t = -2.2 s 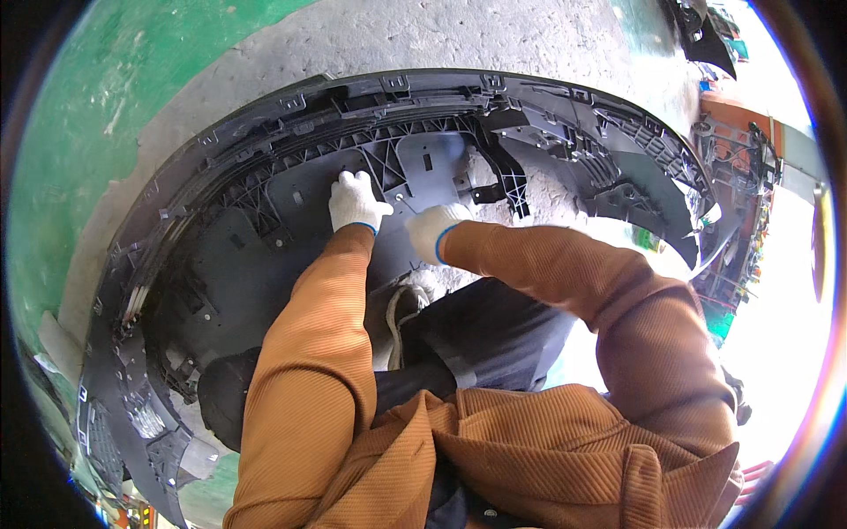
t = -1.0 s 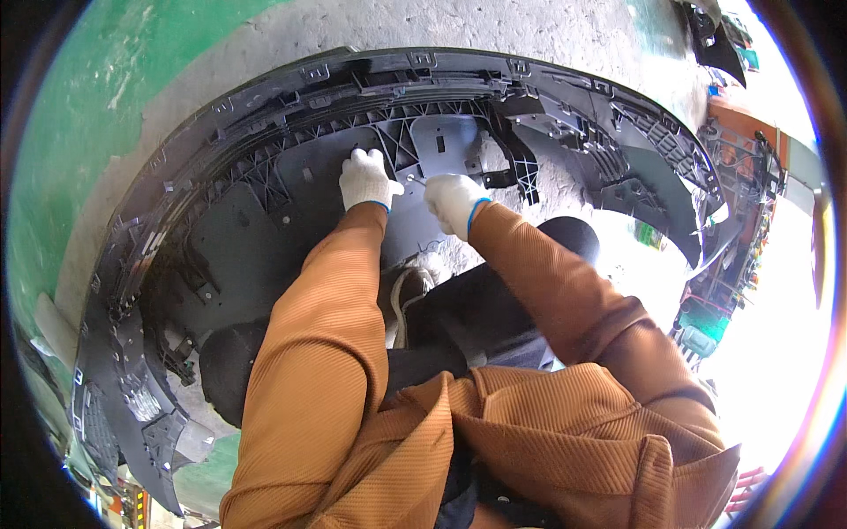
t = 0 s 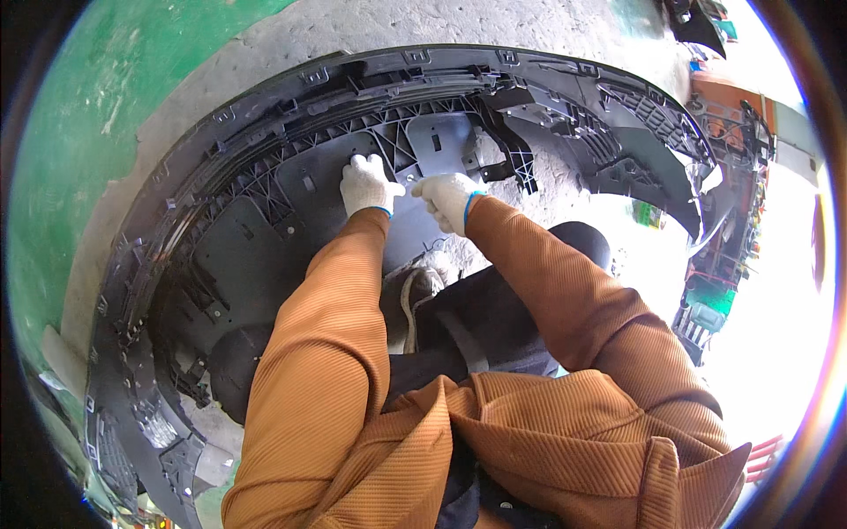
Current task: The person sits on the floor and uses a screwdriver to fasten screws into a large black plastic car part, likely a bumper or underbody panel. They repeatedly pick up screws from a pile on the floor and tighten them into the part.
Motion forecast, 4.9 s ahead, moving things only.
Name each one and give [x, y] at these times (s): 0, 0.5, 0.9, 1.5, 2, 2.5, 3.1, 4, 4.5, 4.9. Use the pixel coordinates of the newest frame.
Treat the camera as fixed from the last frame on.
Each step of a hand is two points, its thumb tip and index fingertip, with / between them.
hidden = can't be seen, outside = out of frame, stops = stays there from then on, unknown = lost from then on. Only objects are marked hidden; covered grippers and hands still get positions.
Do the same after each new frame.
thin metal screwdriver: [414, 185] [558, 224] [554, 305] [545, 365] [553, 353] [561, 349] [571, 344] [590, 327] stops
left hand: [398, 188]/[377, 167] [388, 202]/[371, 171] [377, 216]/[365, 196] [393, 167]/[373, 147] [335, 346]/[330, 329] [629, 320]/[633, 312] [599, 280]/[609, 273] [600, 272]/[604, 265] [601, 277]/[604, 272] [597, 283]/[599, 279]
right hand: [420, 193]/[410, 194] [564, 260]/[550, 252] [502, 410]/[498, 403] [527, 365]/[532, 354] [555, 361]/[549, 359] [562, 355]/[555, 354] [574, 349]/[567, 348] [592, 333]/[587, 334] [591, 336]/[586, 336] [585, 336]/[582, 336]

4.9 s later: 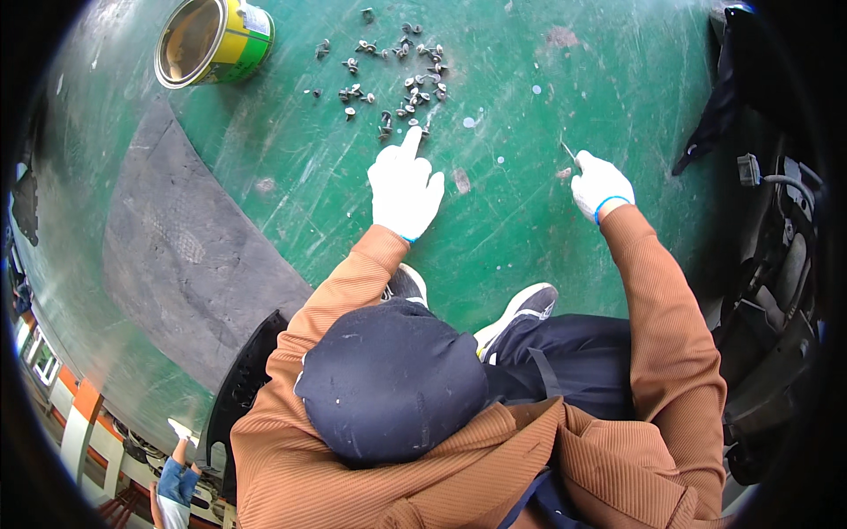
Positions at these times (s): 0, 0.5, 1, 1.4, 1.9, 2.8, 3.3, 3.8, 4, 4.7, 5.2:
left hand: [438, 179]/[425, 177] [438, 157]/[426, 131] [441, 148]/[419, 103] [457, 151]/[451, 109] [447, 126]/[437, 80] [465, 107]/[442, 58] [443, 78]/[419, 32] [449, 77]/[430, 34] [456, 88]/[440, 48] [427, 68]/[403, 28] [409, 46]/[379, 8]
right hand: [581, 176]/[582, 168] [591, 164]/[584, 148] [574, 167]/[583, 162] stops

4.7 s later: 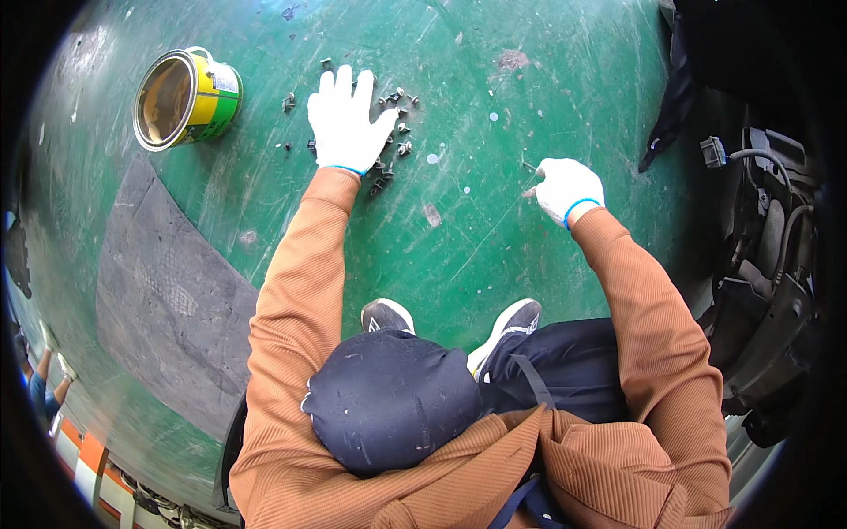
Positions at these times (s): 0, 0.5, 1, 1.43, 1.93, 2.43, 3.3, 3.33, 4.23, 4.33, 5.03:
small dark screw with washer: [288, 101] [288, 101] [288, 101] [288, 101] [288, 101] [288, 101] [279, 104] [273, 117] [303, 163] stops
left hand: [389, 111]/[362, 73] [371, 90]/[339, 55] [361, 134]/[327, 102] [346, 148]/[322, 134] [330, 185]/[320, 189] [329, 183]/[322, 189] [269, 112]/[277, 111] [264, 122]/[273, 119] [300, 163]/[291, 167] [302, 160]/[293, 161] [305, 168]/[296, 167]

